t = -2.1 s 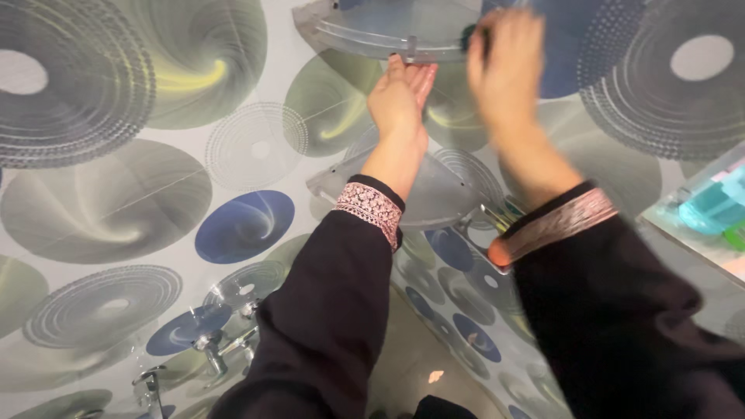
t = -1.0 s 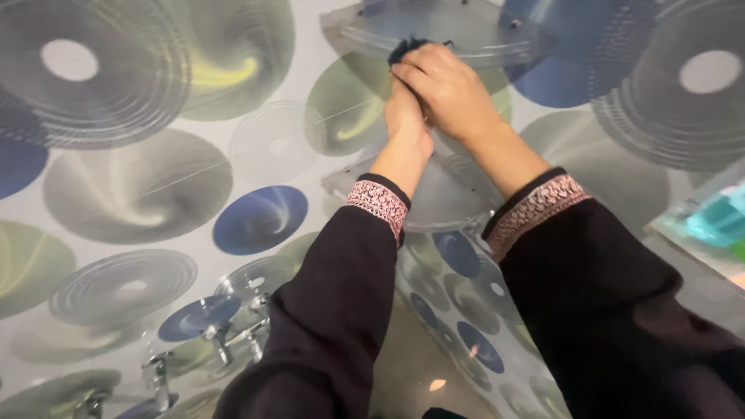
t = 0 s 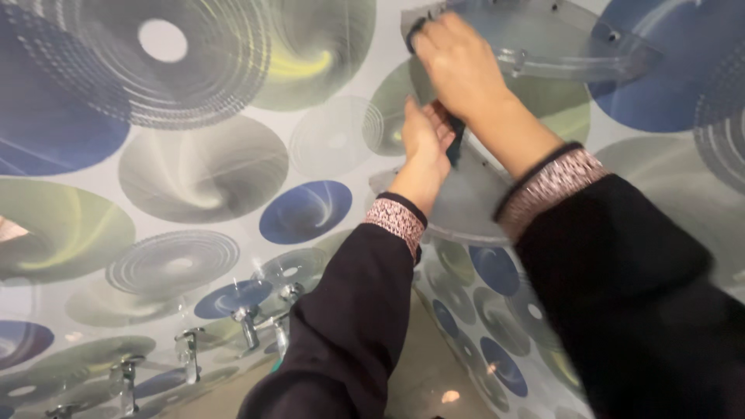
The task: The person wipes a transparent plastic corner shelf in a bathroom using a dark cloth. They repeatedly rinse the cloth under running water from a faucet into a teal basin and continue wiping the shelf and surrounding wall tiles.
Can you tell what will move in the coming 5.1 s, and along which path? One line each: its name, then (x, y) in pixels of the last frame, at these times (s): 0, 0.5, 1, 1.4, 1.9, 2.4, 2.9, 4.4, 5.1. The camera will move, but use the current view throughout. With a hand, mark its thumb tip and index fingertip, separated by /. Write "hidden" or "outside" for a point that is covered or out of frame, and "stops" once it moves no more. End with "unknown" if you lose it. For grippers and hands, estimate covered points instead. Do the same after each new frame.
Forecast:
dark green cloth: (452, 130) (445, 105) (433, 108) (442, 114) (392, 26) (389, 9) (358, 71) (375, 130) (375, 53)
left hand: (411, 99)/(446, 98) (410, 98)/(442, 100) (403, 99)/(436, 101) (406, 101)/(439, 101) (403, 97)/(439, 97) (406, 100)/(440, 101) (385, 97)/(408, 106) (365, 134)/(381, 131) (368, 123)/(388, 114)
right hand: (427, 61)/(422, 47) (414, 50)/(420, 29) (403, 20)/(418, 21) (407, 42)/(405, 29) (407, 37)/(417, 16) (400, 19)/outside (372, 81)/(374, 53) (387, 122)/(374, 101) (381, 87)/(387, 42)

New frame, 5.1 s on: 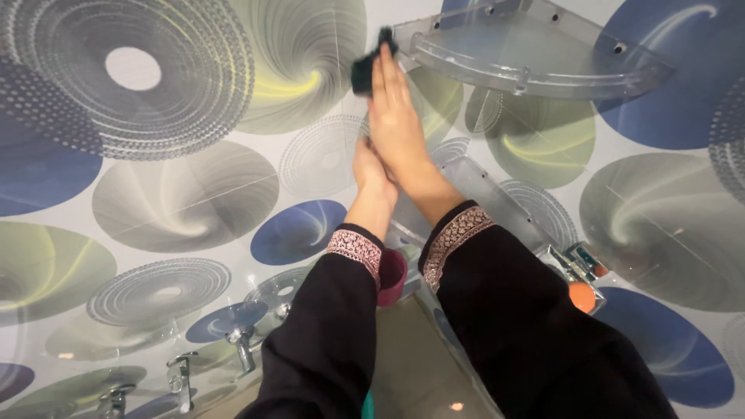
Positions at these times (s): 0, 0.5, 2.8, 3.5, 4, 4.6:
dark green cloth: (367, 70) (427, 74) (352, 59) (333, 69) (355, 110) (449, 41)
left hand: (364, 138)/(384, 127) (412, 85)/(432, 84) (347, 127)/(368, 122) (350, 121)/(365, 111) (331, 126)/(364, 119) (423, 100)/(434, 104)
right hand: (374, 103)/(378, 59) outside outside (351, 82)/(324, 52) (366, 128)/(353, 85) (460, 25)/(454, 5)

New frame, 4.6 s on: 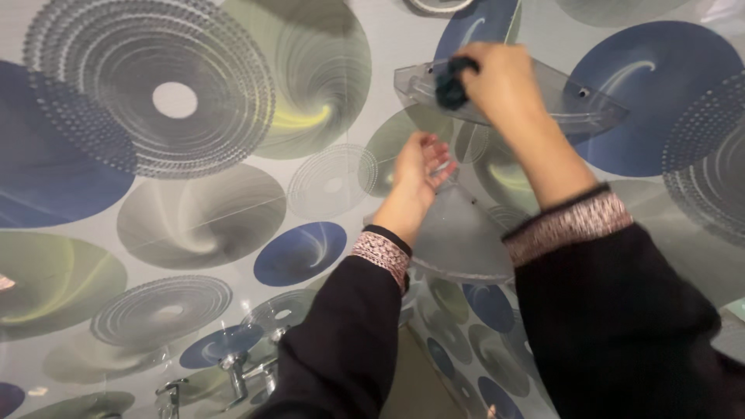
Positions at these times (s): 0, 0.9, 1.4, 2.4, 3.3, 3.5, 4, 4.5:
dark green cloth: (453, 84) (434, 116) (424, 89) (528, 75) (522, 65) (510, 61) (512, 63) (435, 81)
left hand: (427, 134)/(436, 138) (403, 121)/(438, 118) (384, 127)/(418, 125) (441, 122)/(467, 125) (487, 114)/(502, 113) (486, 113)/(497, 120) (479, 114)/(500, 118) (476, 116)/(498, 120)
right hand: (462, 70)/(457, 54) (441, 132)/(445, 115) (416, 126)/(417, 99) (540, 60)/(537, 44) (533, 68)/(523, 57) (520, 63)/(511, 56) (528, 63)/(516, 57) (451, 89)/(440, 78)

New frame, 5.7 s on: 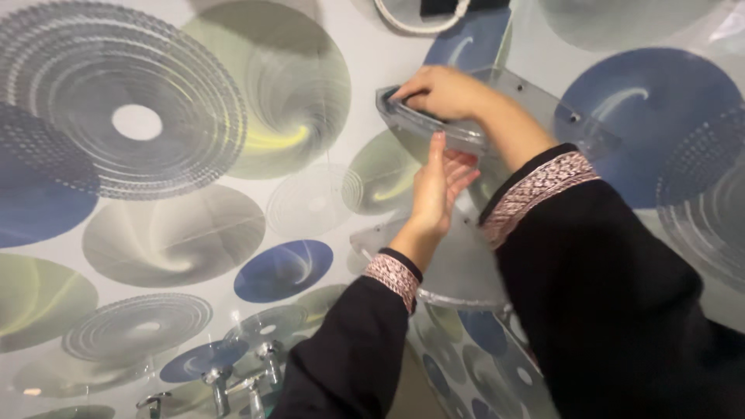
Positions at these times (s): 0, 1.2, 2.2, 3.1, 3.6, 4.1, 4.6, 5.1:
dark green cloth: (407, 107) (422, 114) (414, 116) (431, 119) (435, 122) (436, 122) (486, 91) (467, 90)
left hand: (436, 138)/(462, 150) (408, 120)/(398, 113) (388, 120)/(385, 125) (448, 234)/(434, 235) (428, 206)/(413, 214) (419, 140)/(448, 139) (466, 172)/(454, 142) (459, 182)/(474, 113)
right hand: (412, 106)/(394, 100) (422, 118)/(413, 101) (418, 118)/(418, 104) (436, 112)/(419, 100) (429, 115)/(414, 107) (428, 117)/(412, 104) (488, 94)/(488, 81) (475, 106)/(457, 90)

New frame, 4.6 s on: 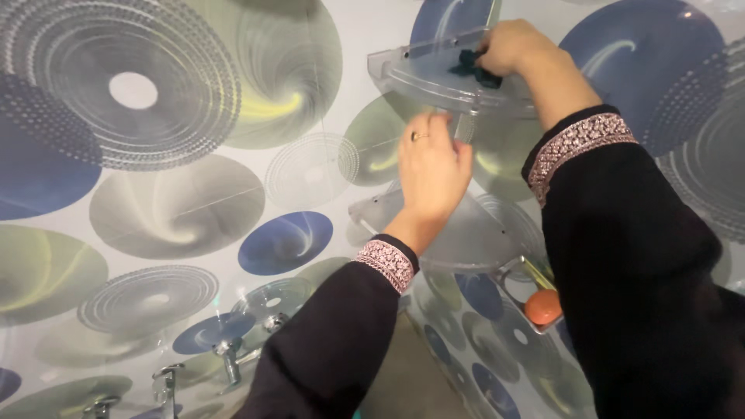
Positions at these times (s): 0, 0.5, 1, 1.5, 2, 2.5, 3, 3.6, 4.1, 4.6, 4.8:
dark green cloth: (477, 68) (458, 67) (449, 79) (403, 85) (463, 63) (520, 88) (534, 118) (547, 115) (549, 116) (576, 58) (566, 99)
left hand: (458, 146)/(445, 117) (451, 156)/(464, 86) (453, 159)/(460, 92) (444, 159)/(453, 93) (432, 228)/(423, 208) (458, 196)/(469, 164) (465, 208)/(479, 173) (476, 204)/(492, 168) (474, 211)/(486, 175) (494, 221)/(508, 192) (501, 222)/(514, 193)
right hand: (479, 70)/(479, 57) (466, 82)/(449, 68) (454, 86)/(436, 72) (413, 85)/(404, 74) (466, 70)/(461, 59) (521, 94)/(516, 78) (536, 108)/(525, 103) (552, 103)/(537, 101) (555, 100)/(541, 103) (587, 49)/(577, 43) (580, 95)/(568, 86)

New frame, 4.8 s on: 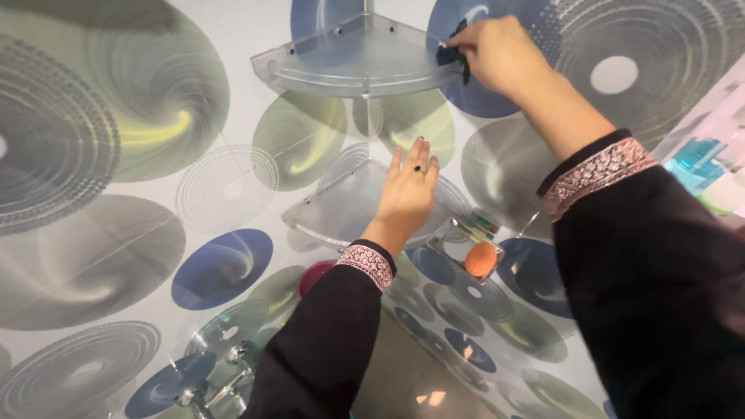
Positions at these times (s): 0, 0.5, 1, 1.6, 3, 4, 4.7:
dark green cloth: (454, 54) (465, 64) (379, 72) (385, 73) (317, 75) (311, 81) (364, 82)
left hand: (429, 189)/(433, 158) (433, 178)/(438, 150) (419, 187)/(430, 151) (365, 144)/(381, 101) (274, 85)/(297, 90) (291, 101)/(296, 104) (351, 112)/(350, 112)
right hand: (465, 46)/(453, 40) (481, 59)/(463, 44) (387, 72)/(370, 65) (393, 72)/(385, 59) (321, 65)/(305, 62) (321, 68)/(307, 66) (360, 68)/(350, 68)

